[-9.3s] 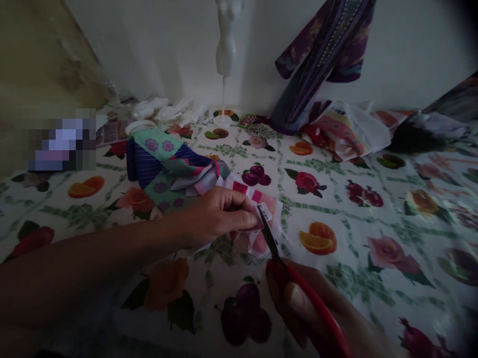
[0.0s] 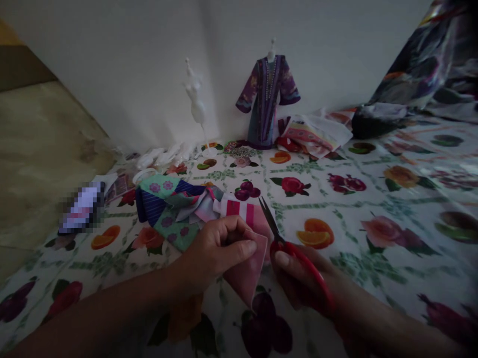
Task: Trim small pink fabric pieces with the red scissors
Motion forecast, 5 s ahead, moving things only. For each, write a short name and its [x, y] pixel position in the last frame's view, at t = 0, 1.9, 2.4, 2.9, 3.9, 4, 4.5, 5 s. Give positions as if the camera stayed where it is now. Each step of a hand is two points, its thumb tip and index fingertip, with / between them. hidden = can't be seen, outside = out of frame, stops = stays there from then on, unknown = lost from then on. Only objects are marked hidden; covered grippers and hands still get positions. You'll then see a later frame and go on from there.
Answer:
red-handled scissors: [287, 250] [286, 247] [284, 252] [284, 258] [283, 269] [282, 269] [277, 266] hidden
small pink fabric piece: [248, 266] [258, 252] [257, 251] [253, 248] stops
left hand: [259, 242]/[252, 246] [257, 233]/[261, 227] [259, 235]/[257, 231] [256, 227]/[252, 236] [256, 226]/[249, 233] stops
right hand: [270, 247]/[291, 289] [266, 253]/[281, 277] [267, 274]/[287, 279] unknown

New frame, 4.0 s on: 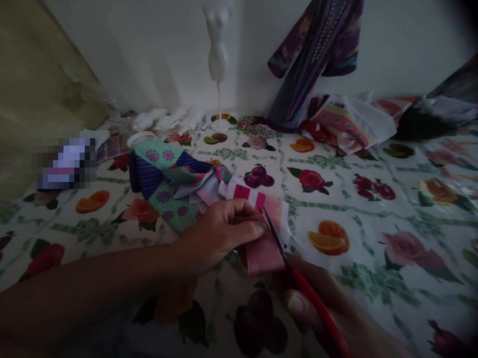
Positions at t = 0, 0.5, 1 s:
right hand: [276, 293]/[268, 281] [275, 293]/[276, 302] unknown

